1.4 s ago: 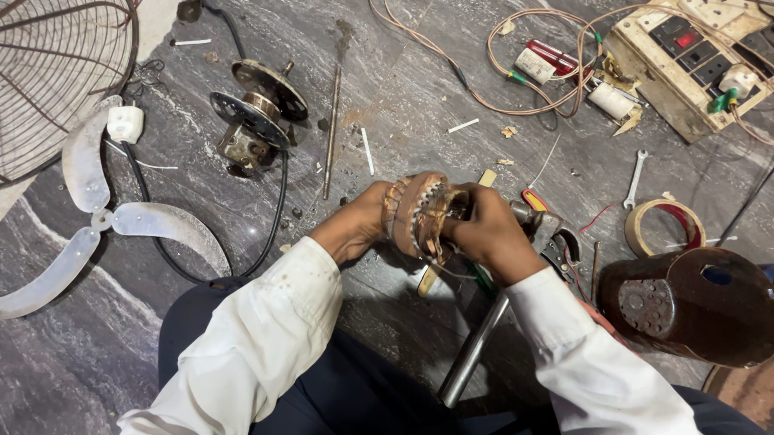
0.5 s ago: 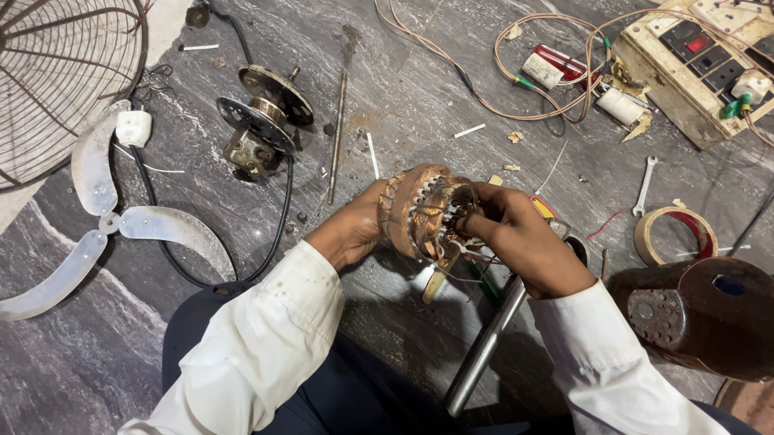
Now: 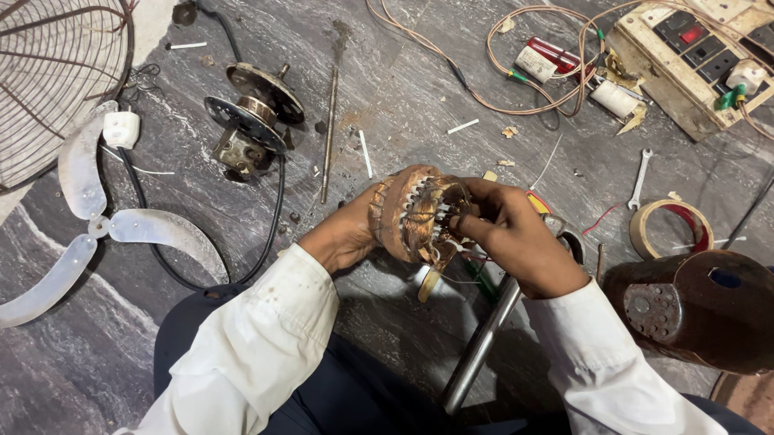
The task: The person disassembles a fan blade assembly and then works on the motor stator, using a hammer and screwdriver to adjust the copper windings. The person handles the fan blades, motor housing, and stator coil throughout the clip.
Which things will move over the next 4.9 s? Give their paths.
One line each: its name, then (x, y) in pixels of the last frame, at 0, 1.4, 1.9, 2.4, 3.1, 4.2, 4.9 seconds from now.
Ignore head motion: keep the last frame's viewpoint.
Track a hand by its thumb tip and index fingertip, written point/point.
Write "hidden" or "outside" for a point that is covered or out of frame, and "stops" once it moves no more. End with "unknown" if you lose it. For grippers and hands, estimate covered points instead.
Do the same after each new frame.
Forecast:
copper-wound motor stator: (418, 214) (426, 237) (425, 237) (424, 246) (408, 207) (391, 210) (399, 233)
short red wire: (601, 217) (601, 217) (601, 217) (601, 217) (601, 217) hidden (621, 169)
left hand: (416, 219)/(416, 184) (424, 235)/(425, 215) (423, 234)/(414, 211) (426, 243)/(430, 219) (391, 192)/(412, 198) (380, 163)/(399, 181) (410, 196)/(387, 218)
right hand: (456, 224)/(447, 195) (454, 243)/(457, 226) (458, 245)/(459, 212) (445, 244)/(457, 227) (442, 215)/(435, 210) (554, 191)/(551, 185) (604, 183)/(609, 175)

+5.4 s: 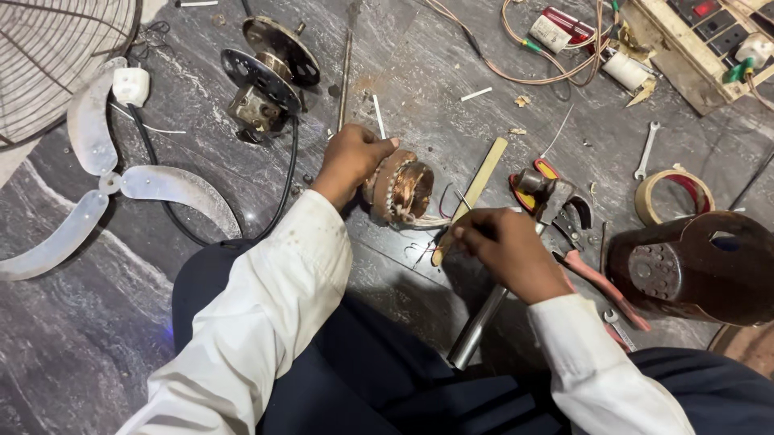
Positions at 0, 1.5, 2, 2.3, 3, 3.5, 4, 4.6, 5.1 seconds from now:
copper-wound motor stator: (400, 188) (393, 200) (396, 199) (395, 200) (397, 198) (396, 201) (391, 203) (393, 197) (397, 198)
short red wire: hidden (427, 217) (417, 216) (407, 215) hidden hidden hidden hidden (436, 201)
left hand: (398, 142)/(381, 157) (408, 152)/(392, 164) (407, 151)/(392, 162) (408, 152)/(393, 164) (408, 151)/(394, 167) (407, 152)/(395, 167) (410, 177)/(375, 181) (416, 168)/(394, 182) (413, 167)/(392, 191)
right hand: (463, 235)/(461, 234) (425, 227)/(424, 221) (420, 224)/(421, 224) (412, 222)/(418, 227) (407, 225)/(412, 222) (406, 224)/(412, 217) (412, 233)/(404, 220) (416, 230)/(393, 218) (450, 215)/(439, 191)

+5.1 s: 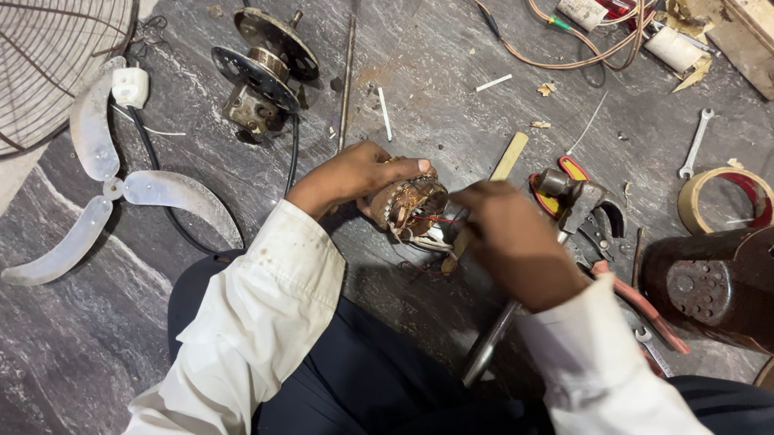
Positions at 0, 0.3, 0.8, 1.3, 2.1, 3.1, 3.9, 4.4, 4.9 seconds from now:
short red wire: (447, 220) (481, 212) (481, 212) (481, 212) hidden hidden (491, 194) (472, 182) (483, 183)
left hand: (427, 168)/(404, 191) (430, 167)/(401, 188) (423, 153)/(395, 169) (423, 150)/(392, 161) (421, 155)/(393, 169) (424, 163)/(391, 170) (423, 160)/(390, 168) (423, 159)/(388, 172) (424, 160)/(388, 176)
right hand: (467, 225)/(456, 197) (579, 206)/(584, 191) (553, 224)/(559, 212) (533, 211)/(535, 211) (425, 207)/(424, 196) (421, 212)/(423, 205) (420, 211)/(420, 202) (421, 213)/(417, 204) (425, 209)/(425, 202)

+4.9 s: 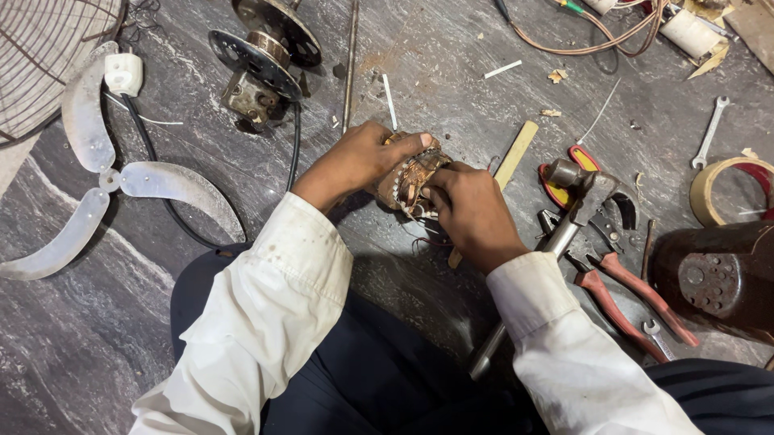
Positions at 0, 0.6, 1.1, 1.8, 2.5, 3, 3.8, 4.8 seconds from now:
short red wire: (492, 164) (486, 161) (493, 162) (485, 162) (489, 165) (481, 164) (471, 164) (486, 175)
right hand: (431, 193)/(430, 186) (432, 205)/(427, 197) (431, 205)/(432, 196) (434, 201)/(430, 192) (439, 204)/(431, 199) (450, 210)/(424, 198) (446, 213)/(417, 199) (442, 209)/(425, 200)

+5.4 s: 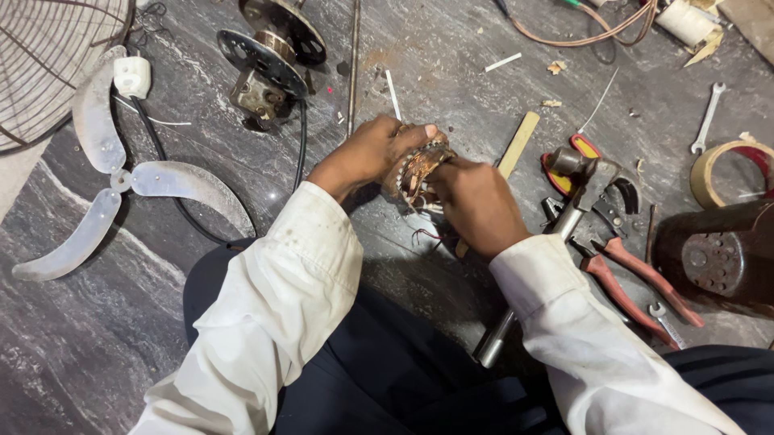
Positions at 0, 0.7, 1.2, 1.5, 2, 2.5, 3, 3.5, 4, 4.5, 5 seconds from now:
copper-wound motor stator: (418, 172) (419, 166) (418, 164) (420, 166) (421, 167) (425, 174) (425, 161) (430, 148) stops
short red wire: hidden hidden hidden hidden hidden hidden (447, 180) (439, 207) stops
left hand: (437, 132)/(420, 156) (435, 123)/(413, 151) (430, 120)/(426, 148) (432, 123)/(416, 149) (438, 128)/(419, 155) (438, 134)/(399, 155) (453, 136)/(399, 111) (409, 177)/(400, 100) (416, 184)/(394, 108) (416, 189)/(396, 117) (415, 191)/(391, 120)
right hand: (443, 193)/(436, 183) (445, 196)/(439, 183) (437, 179)/(440, 173) (444, 181)/(441, 176) (441, 187)/(441, 181) (437, 191)/(438, 186) (442, 204)/(428, 184) (464, 164)/(470, 119) (430, 177)/(451, 124) stops

